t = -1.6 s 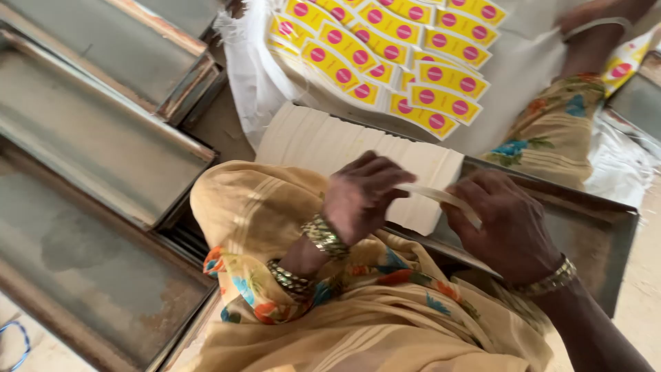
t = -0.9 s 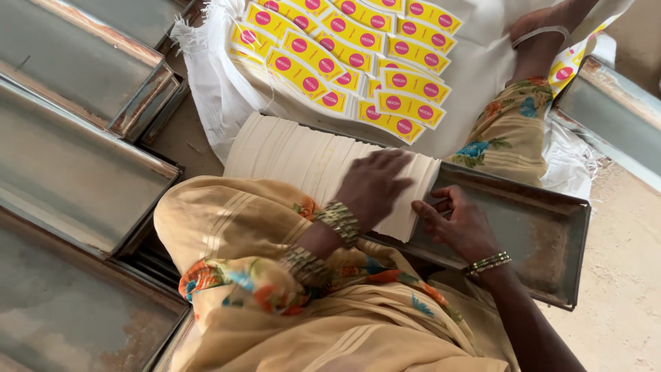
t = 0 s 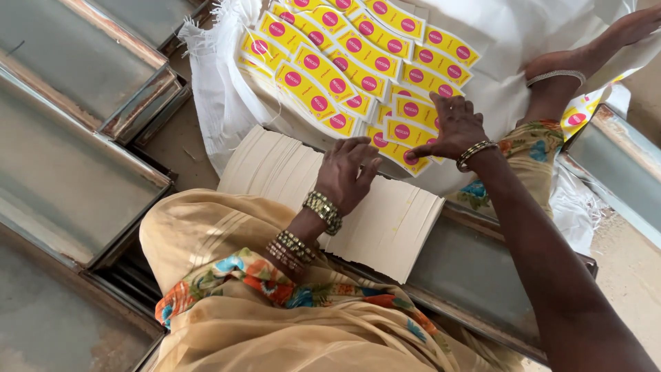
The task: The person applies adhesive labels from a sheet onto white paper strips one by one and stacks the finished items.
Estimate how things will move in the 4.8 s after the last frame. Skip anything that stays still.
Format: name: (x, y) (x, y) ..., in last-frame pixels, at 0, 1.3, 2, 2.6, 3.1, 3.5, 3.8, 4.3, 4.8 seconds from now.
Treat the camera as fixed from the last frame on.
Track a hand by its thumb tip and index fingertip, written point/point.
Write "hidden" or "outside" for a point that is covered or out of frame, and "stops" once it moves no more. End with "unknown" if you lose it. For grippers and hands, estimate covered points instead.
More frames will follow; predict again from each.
bundle of yellow printed paper blanks (second): (415, 134) (415, 134) (407, 133) (414, 75) (481, 152) (449, 145) (383, 193) (394, 216) (403, 229)
left hand: (377, 162)/(373, 152) (393, 135)/(390, 104) (387, 121)/(390, 94) (366, 113)/(375, 93) (375, 102)/(384, 76) (458, 219)/(443, 161) (373, 206)/(377, 189) (381, 229)/(376, 212) (390, 245)/(385, 222)
right hand: (409, 162)/(433, 96) (401, 180)/(409, 125) (412, 154)/(408, 132) (369, 118)/(366, 113) (500, 167)/(489, 150) (465, 189)/(469, 156) (394, 277)/(390, 226) (436, 218)/(428, 213) (462, 213)/(435, 208)

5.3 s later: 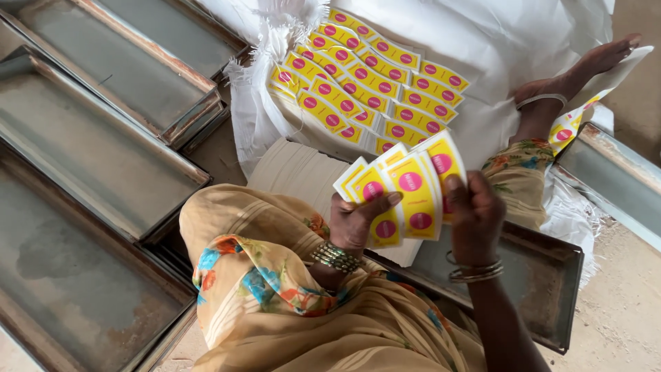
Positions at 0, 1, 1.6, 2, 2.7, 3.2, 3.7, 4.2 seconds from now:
bundle of yellow printed paper blanks (second): (407, 194) (399, 194) (424, 190) (385, 201) (391, 114) (360, 93) (362, 90) (353, 111)
left hand: (394, 199)/(391, 186) (387, 195)/(386, 188) (366, 182)/(375, 185) (364, 185)/(384, 169) (392, 122)/(385, 96) (345, 94)/(337, 77) (342, 108)/(335, 96) (333, 114)/(336, 91)
right hand: (447, 178)/(450, 188) (415, 200)/(414, 195) (457, 190)/(453, 186) (391, 210)/(405, 175) (393, 140)/(393, 117) (372, 99)/(381, 87) (377, 92)/(377, 74) (371, 114)/(373, 96)

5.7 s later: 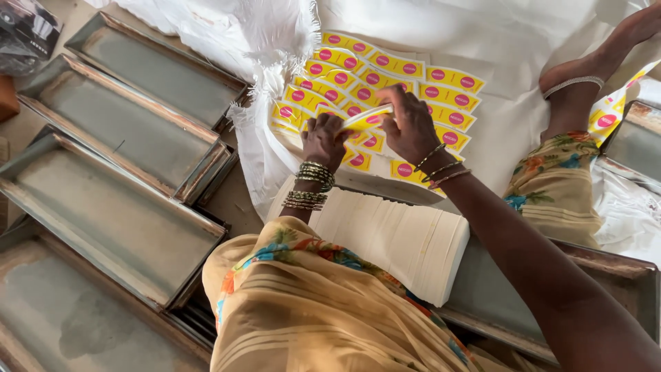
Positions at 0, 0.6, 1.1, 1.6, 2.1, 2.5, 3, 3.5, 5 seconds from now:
bundle of yellow printed paper blanks (second): (364, 119) (363, 123) (401, 151) (490, 265) (468, 250) (473, 254) hidden hidden hidden
left hand: (351, 134)/(342, 126) (344, 138)/(338, 128) (363, 153)/(368, 139) (475, 236)/(501, 208) (464, 234)/(462, 206) (484, 259)/(481, 212) (439, 229)/(429, 186) (267, 138)/(268, 142) (307, 151)/(295, 150)
right hand: (381, 118)/(377, 101) (386, 126)/(377, 116) (428, 170)/(434, 140) (488, 271)/(508, 272) (460, 261)/(479, 244) (472, 273)/(479, 249) (502, 257)/(510, 238) (419, 180)/(423, 171) (216, 85)/(220, 83)

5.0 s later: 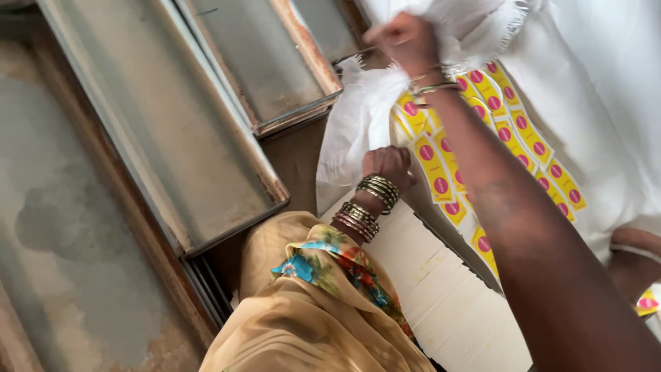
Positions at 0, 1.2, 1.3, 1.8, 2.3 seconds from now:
loose white thread: (362, 52) (415, 80) (432, 76) (425, 90) (562, 24)
left hand: (419, 179)/(403, 166) (422, 179)/(410, 179) (418, 173)/(408, 172) (362, 93)/(362, 85) (369, 90)/(371, 84)
right hand: (383, 33)/(390, 35) (442, 17)/(446, 44) (457, 20)/(457, 46) (422, 66)/(418, 81) outside

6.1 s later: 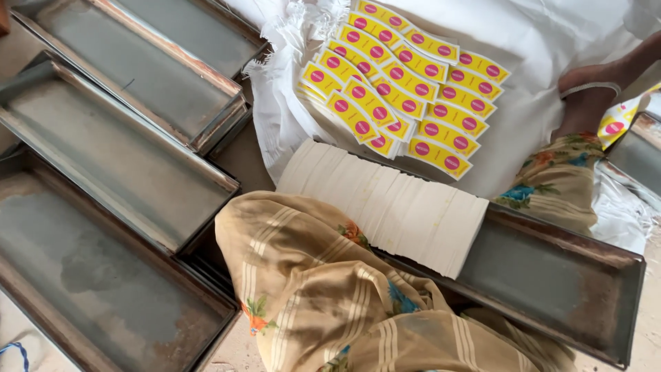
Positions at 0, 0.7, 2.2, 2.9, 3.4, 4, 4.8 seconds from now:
bundle of yellow printed paper blanks (third): (410, 33) (410, 33) (401, 30) (465, 10) (487, 211) (402, 274) (410, 294)

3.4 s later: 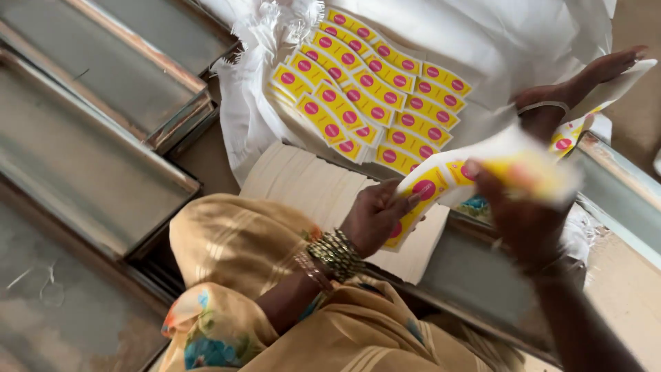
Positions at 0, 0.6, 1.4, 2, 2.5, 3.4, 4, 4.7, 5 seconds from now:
bundle of yellow printed paper blanks (third): (460, 176) (384, 248) (392, 260) (397, 251) (413, 236) (409, 245) (469, 256) (451, 263) hidden
left hand: (418, 202)/(424, 196) (388, 231)/(375, 230) (407, 223)/(409, 251) (370, 255)/(372, 241) (373, 233)/(371, 222) (373, 236)/(371, 223) (428, 240)/(429, 209) (345, 173)/(340, 154) (319, 95)/(311, 89)
right hand: (472, 172)/(484, 161) (505, 287)/(490, 263) (414, 253)/(403, 228) (413, 260)/(402, 236) (420, 242)/(426, 219) (427, 255)/(430, 232) (464, 265)/(468, 261) (450, 249)/(464, 246) (463, 211)/(481, 204)

